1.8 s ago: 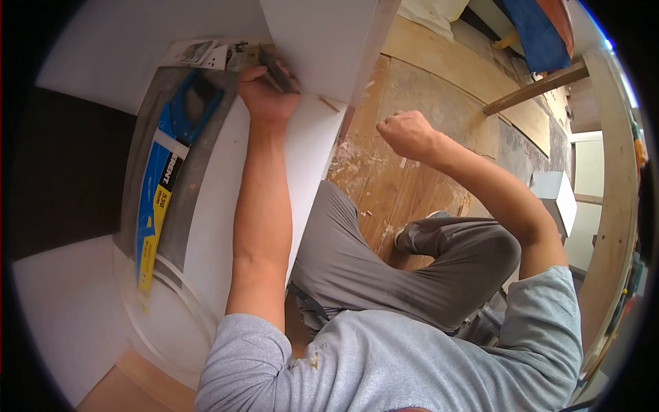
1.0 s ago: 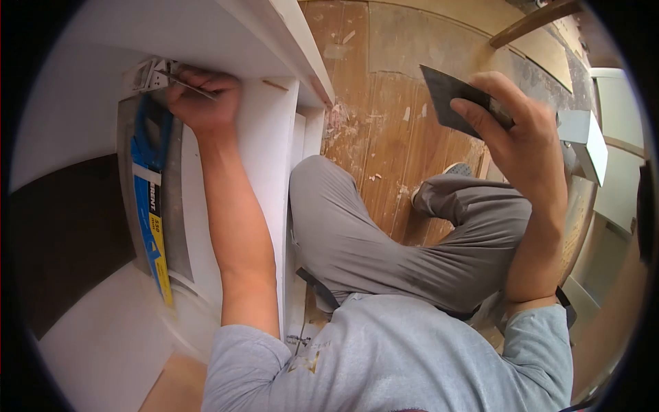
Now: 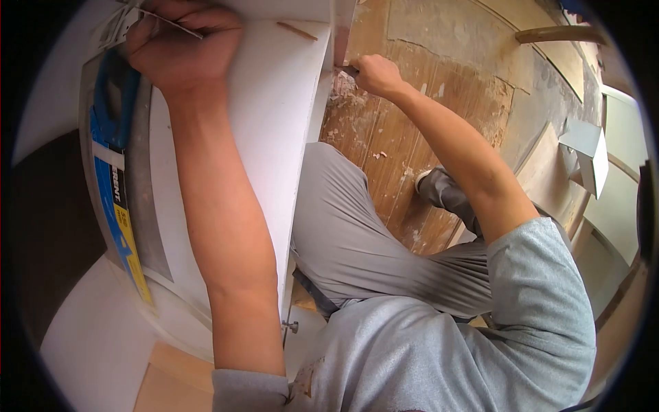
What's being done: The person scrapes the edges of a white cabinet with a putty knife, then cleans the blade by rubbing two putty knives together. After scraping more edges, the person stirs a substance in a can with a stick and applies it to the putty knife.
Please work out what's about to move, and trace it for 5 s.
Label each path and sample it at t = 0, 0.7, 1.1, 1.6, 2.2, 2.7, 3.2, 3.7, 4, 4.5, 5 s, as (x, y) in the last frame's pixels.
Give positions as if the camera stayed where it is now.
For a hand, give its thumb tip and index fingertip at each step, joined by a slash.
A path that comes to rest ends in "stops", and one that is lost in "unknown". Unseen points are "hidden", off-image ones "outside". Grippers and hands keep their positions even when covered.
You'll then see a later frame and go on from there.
wide steel putty knife: (170, 23) (153, 28) (147, 33) (149, 32) (149, 32) (148, 32) (149, 31) (149, 31) (149, 29) (149, 27) (154, 38)
wide steel putty knife: (348, 70) (355, 77) (349, 72) (354, 72) (357, 77) (346, 74) (340, 75) (340, 73) (343, 75) (399, 69) (544, 65)
left hand: (133, 6)/outside (143, 14)/(138, 18) (140, 1)/(137, 27) outside/(140, 18) outside/(139, 15) outside/(135, 18) outside/(137, 18) outside/(137, 13) (136, 1)/(137, 13) (141, 14)/(137, 13) (140, 6)/(141, 21)
right hand: (361, 71)/(354, 69) (364, 81)/(359, 76) (357, 79)/(350, 74) (362, 80)/(357, 78) (367, 86)/(360, 79) (350, 80)/(351, 77) (342, 79)/(343, 74) (341, 77)/(344, 73) (344, 79)/(347, 75) (412, 69)/(409, 64) (553, 38)/(544, 21)

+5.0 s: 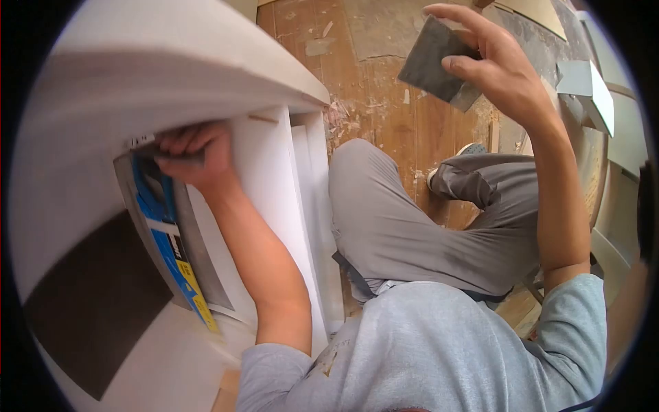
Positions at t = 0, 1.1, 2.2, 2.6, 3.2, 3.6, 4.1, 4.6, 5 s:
wide steel putty knife: (173, 157) (283, 164) (400, 119) (391, 100) (513, 176) (474, 182) (421, 177) (420, 178) (371, 199)
wide steel putty knife: (443, 64) (577, 83) (609, 128) (397, 164) (364, 133) (380, 132) (384, 164) (389, 144) (362, 136)
left hand: (151, 137)/(159, 148) (250, 172)/(240, 141) (376, 128)/(389, 116) (376, 114)/(388, 103) (337, 116)/(350, 84) (341, 118)/(367, 72) (344, 220)/(399, 88) (352, 134)/(406, 94) (309, 149)/(379, 89)

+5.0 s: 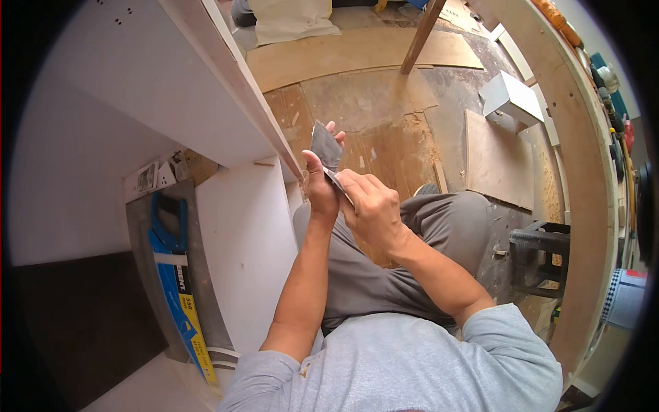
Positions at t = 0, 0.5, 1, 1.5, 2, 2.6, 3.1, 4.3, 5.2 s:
wide steel putty knife: (338, 184) (333, 179) (339, 163) (351, 148) (337, 163) (371, 132) (351, 167) (393, 121) (345, 153)
wide steel putty knife: (325, 147) (325, 145) (334, 143) (335, 151) (331, 141) (351, 157) (323, 148) (332, 153) (318, 149)
left hand: (300, 150)/(331, 127) (295, 152)/(326, 122) (311, 151)/(344, 128) (310, 145)/(342, 129) (310, 143)/(344, 133) (332, 145)/(356, 135) (294, 140)/(328, 124) (316, 139)/(319, 129) (296, 134)/(339, 137)
right hand: (346, 189)/(342, 171) (344, 186)/(341, 168) (348, 173)/(346, 158) (355, 151)/(353, 142) (346, 168)/(343, 157) (372, 133)/(371, 133) (361, 172)/(358, 161) (389, 119)/(388, 115) (363, 156)/(360, 146)

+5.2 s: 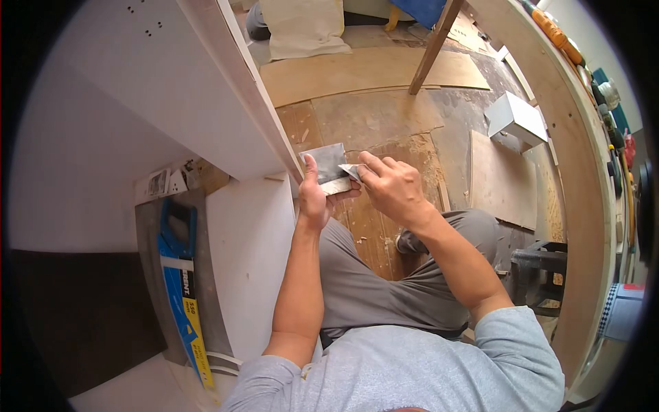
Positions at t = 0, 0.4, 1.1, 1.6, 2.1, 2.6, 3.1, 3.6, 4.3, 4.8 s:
wide steel putty knife: (352, 172) (384, 134) (351, 166) (375, 154) (412, 134) (400, 147) (394, 164) (394, 175) (396, 194) (397, 147)
wide steel putty knife: (326, 168) (339, 173) (347, 156) (352, 167) (350, 173) (353, 178) (352, 180) (353, 180) (332, 165) (342, 165)
left hand: (306, 153)/(347, 157) (319, 155)/(356, 160) (344, 163)/(361, 157) (348, 166)/(363, 164) (353, 164)/(363, 162) (358, 170)/(370, 171) (359, 171)/(370, 176) (359, 172)/(366, 180) (337, 158)/(349, 156) (351, 165)/(349, 152)
right hand: (369, 176)/(366, 166) (392, 147)/(391, 139) (363, 174)/(360, 159) (378, 156)/(378, 147) (415, 122)/(415, 118) (397, 136)/(400, 132) (388, 153)/(389, 152) (388, 164)/(386, 162) (391, 182)/(386, 175) (394, 149)/(392, 141)

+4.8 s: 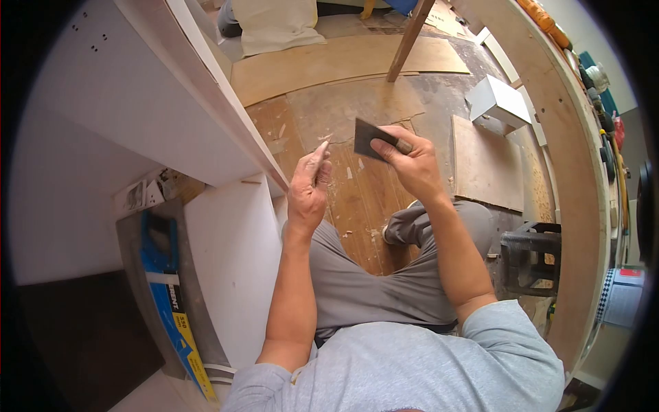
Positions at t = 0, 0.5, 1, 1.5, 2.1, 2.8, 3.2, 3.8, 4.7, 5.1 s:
wide steel putty knife: (377, 140) (369, 144) (347, 147) (336, 168) (336, 175) (326, 168) (332, 176) (317, 173) (322, 172) (323, 176)
wide steel putty knife: (320, 163) (313, 162) (324, 166) (453, 106) (367, 167) (351, 180) (355, 165) (374, 155) (357, 176) (352, 178)
left hand: (329, 162)/(326, 148) (320, 158)/(327, 154) (311, 157)/(341, 150) (350, 172)/(318, 138) (346, 180)/(331, 152) (335, 165)/(346, 152) (346, 175)/(341, 153) (313, 162)/(332, 151) (308, 158)/(304, 151) (312, 160)/(311, 151)
right hand: (374, 143)/(372, 134) (391, 154)/(379, 137) (354, 188)/(347, 164) (449, 113)/(450, 112) (375, 172)/(373, 161) (349, 180)/(348, 162) (356, 167)/(352, 154) (370, 151)/(366, 145) (374, 178)/(361, 168) (369, 181)/(356, 168)

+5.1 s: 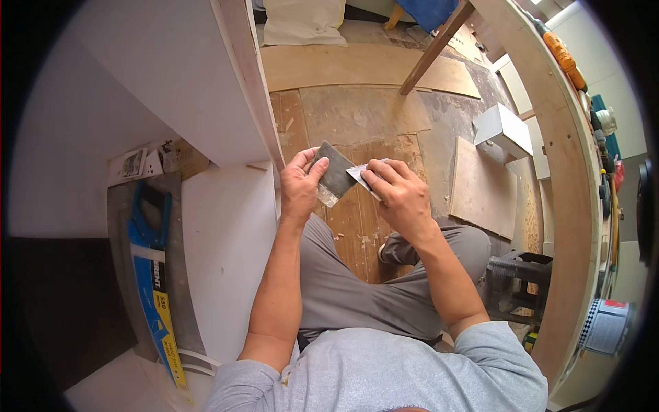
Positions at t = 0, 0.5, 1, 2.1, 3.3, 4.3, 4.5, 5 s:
wide steel putty knife: (333, 173) (358, 191) (348, 179) (338, 176) (337, 165) (334, 164) (332, 168) (349, 190)
wide steel putty knife: (364, 179) (382, 153) (406, 151) (381, 169) (388, 158) (426, 143) (412, 151) (394, 132)
left hand: (325, 155)/(324, 146) (353, 175)/(354, 165) (349, 165)/(344, 153) (348, 165)/(341, 157) (344, 164)/(341, 155) (346, 162)/(335, 159) (338, 157)/(328, 153) (344, 160)/(345, 161)
right hand: (379, 184)/(369, 170) (393, 160)/(387, 144) (413, 140)/(415, 142) (381, 157)/(385, 159) (393, 161)/(391, 151) (433, 143)/(430, 134) (410, 152)/(418, 152) (402, 125)/(402, 121)

